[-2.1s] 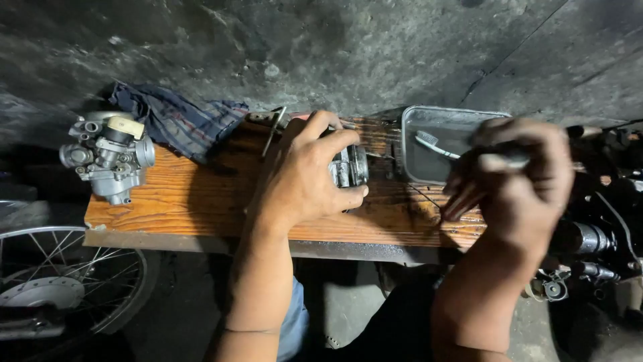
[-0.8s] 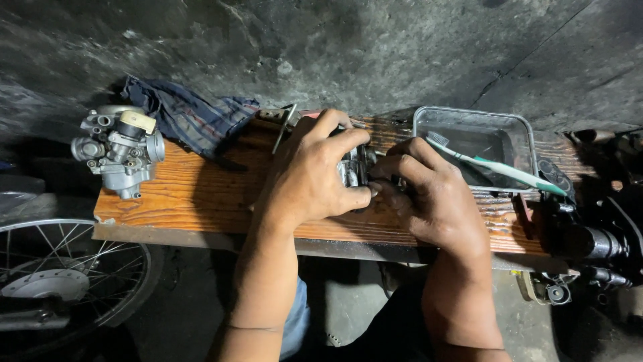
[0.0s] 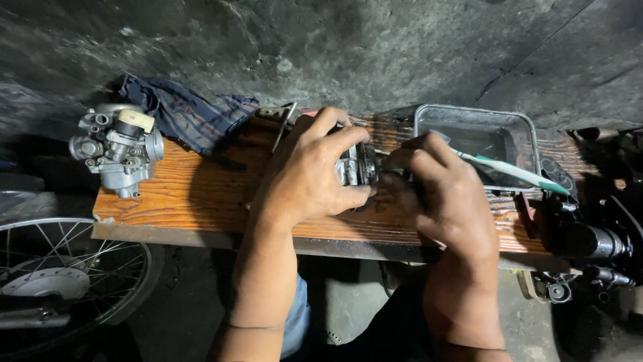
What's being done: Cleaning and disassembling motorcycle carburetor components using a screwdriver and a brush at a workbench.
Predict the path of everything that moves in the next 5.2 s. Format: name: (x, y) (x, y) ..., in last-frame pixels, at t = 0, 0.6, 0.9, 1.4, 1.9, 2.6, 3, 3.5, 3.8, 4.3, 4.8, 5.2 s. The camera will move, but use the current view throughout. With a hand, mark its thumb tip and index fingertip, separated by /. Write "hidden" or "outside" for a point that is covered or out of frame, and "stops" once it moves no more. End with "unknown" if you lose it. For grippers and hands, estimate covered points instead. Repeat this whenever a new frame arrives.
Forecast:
round metal carburetor cap: (370, 164) (370, 164) (370, 164) (370, 163) (370, 164) (368, 164) (372, 168) (389, 167) (413, 168) (472, 176) (449, 217) (467, 190)
right hand: (387, 179)/(387, 167) (427, 178)/(426, 166) (429, 176)/(428, 165) (405, 241)/(404, 216) (392, 208)/(402, 192) (487, 184)/(499, 184) (387, 193)/(394, 160) (381, 182)/(385, 145) (405, 182)/(413, 145) (463, 186)/(479, 154) (451, 239)/(449, 193) (463, 211)/(478, 164)

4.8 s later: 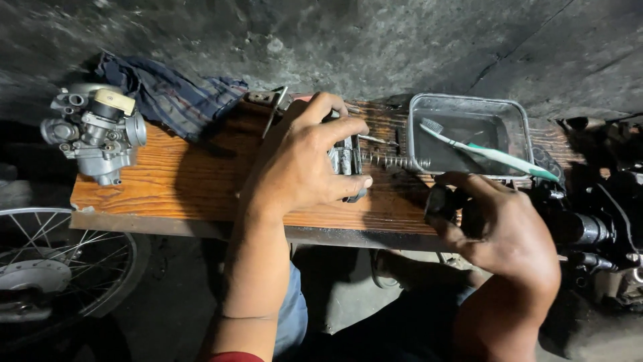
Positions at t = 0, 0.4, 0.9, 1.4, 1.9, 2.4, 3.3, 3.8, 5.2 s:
round metal carburetor cap: (442, 204) (462, 177) (446, 121) (441, 126) stops
long coil spring: (396, 162) (396, 162) (396, 162) (396, 162) (389, 157) (387, 161) (398, 169) (445, 182) (424, 187)
right hand: (444, 226)/(442, 181) (458, 198)/(473, 151) (455, 157)/(473, 158) (462, 158)/(476, 168) (404, 180)/(419, 155) (408, 184)/(420, 160) (415, 191)/(428, 172) (471, 201)/(486, 180) (437, 202)/(444, 186)

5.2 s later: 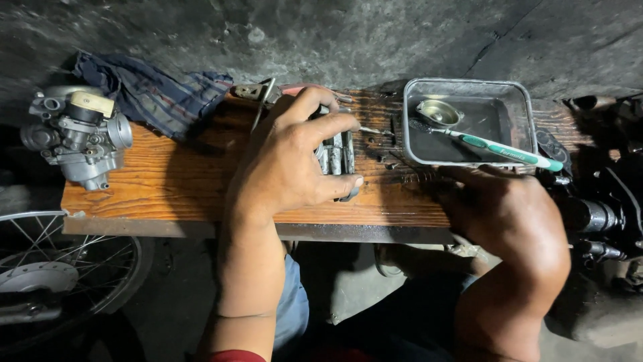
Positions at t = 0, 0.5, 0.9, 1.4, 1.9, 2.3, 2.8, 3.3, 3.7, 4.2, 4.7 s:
red and white striped screwdriver: hidden hidden hidden hidden hidden hidden (511, 209) (479, 199) (442, 183) (415, 189) (420, 189)
long coil spring: (422, 179) (406, 170) (387, 160) (388, 120) stops
left hand: (354, 180)/(354, 133) (353, 181)/(354, 133) (356, 183)/(354, 131) (355, 181)/(352, 134) (358, 181)/(353, 133) (353, 181)/(352, 129) (345, 185)/(341, 115) (346, 195)/(345, 129) (337, 182)/(341, 128) (337, 182)/(347, 131) (337, 186)/(349, 136)
right hand: (436, 194)/(443, 177) (411, 221)/(406, 200) (403, 225)/(401, 202) (372, 177)/(387, 152) (377, 184)/(395, 156) (434, 199)/(432, 190) (592, 206)/(579, 191) (530, 206)/(574, 200) (488, 187)/(490, 172) (440, 196)/(440, 178) (384, 195)/(386, 167)

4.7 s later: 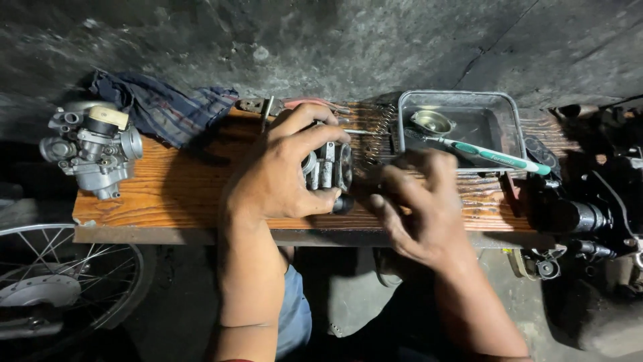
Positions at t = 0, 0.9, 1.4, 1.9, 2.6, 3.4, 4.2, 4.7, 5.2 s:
black diaphragm slide with needle: (346, 166) (340, 163) (340, 166) (341, 166) (354, 171) (359, 172) (362, 174) (413, 154) (423, 144)
left hand: (335, 191)/(345, 144) (329, 194)/(341, 144) (331, 193)/(342, 147) (344, 203)/(343, 145) (338, 197)/(346, 149) (334, 195)/(348, 150) (330, 197)/(346, 150) (335, 199)/(349, 151) (337, 201)/(350, 150)
right hand: (379, 199)/(380, 173) (333, 196)/(329, 175) (335, 196)/(329, 173) (337, 201)/(336, 188) (345, 203)/(348, 181) (351, 196)/(377, 166) (364, 189)/(377, 156) (422, 165)/(439, 136) (437, 153)/(442, 127)

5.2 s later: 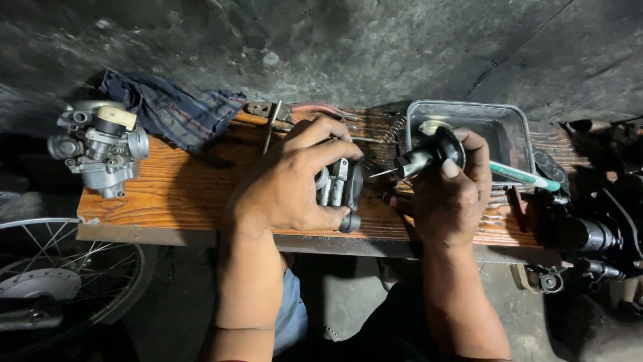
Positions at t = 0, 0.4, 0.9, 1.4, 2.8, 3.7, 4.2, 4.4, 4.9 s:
red and white striped screwdriver: (402, 203) (402, 203) (402, 203) (402, 203) (402, 203) (402, 203) (402, 203) (418, 210) (422, 214)
black diaphragm slide with needle: (432, 157) (442, 151) (434, 132) (400, 93) (407, 102) (406, 107) stops
left hand: (342, 211)/(357, 160) (342, 206)/(359, 161) (343, 210)/(360, 160) (341, 212)/(357, 163) (344, 213)/(359, 161) (350, 213)/(355, 148) (354, 233)/(362, 140) (346, 232)/(358, 139) (338, 219)/(349, 137)
right hand: (446, 166)/(452, 139) (456, 159)/(467, 137) (435, 142)/(454, 140) (396, 110)/(413, 97) (393, 119)/(418, 100) (461, 183)/(482, 163) (436, 219)/(446, 201) (441, 223)/(455, 201) (437, 232)/(446, 190)

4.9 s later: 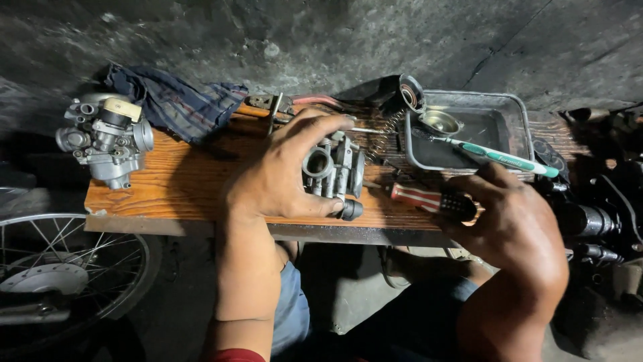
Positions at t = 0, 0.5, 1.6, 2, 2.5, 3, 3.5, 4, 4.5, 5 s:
grey metal carburetor body: (333, 173) (343, 170) (353, 167) (347, 170) (346, 172) (348, 175) (344, 174) (337, 152) (344, 156) (345, 167)
red and white striped screwdriver: (422, 198) (479, 188) (531, 171) (519, 179) (508, 179) (483, 174) (484, 174) (529, 181) (521, 185) (493, 167)
left hand: (340, 205)/(349, 124) (345, 198)/(349, 121) (353, 206)/(358, 126) (343, 203)/(352, 129) (344, 215)/(356, 119) (364, 224)/(365, 141) (349, 218)/(362, 148) (341, 199)/(317, 134) (351, 197)/(326, 137) (359, 209)/(350, 139)
right hand: (437, 219)/(446, 178) (503, 207)/(529, 162) (606, 188)/(601, 150) (593, 198)/(590, 151) (578, 195)/(577, 151) (545, 184)/(543, 142) (545, 177)/(539, 142) (606, 197)/(538, 190) (600, 197)/(533, 187) (561, 178)/(556, 135)

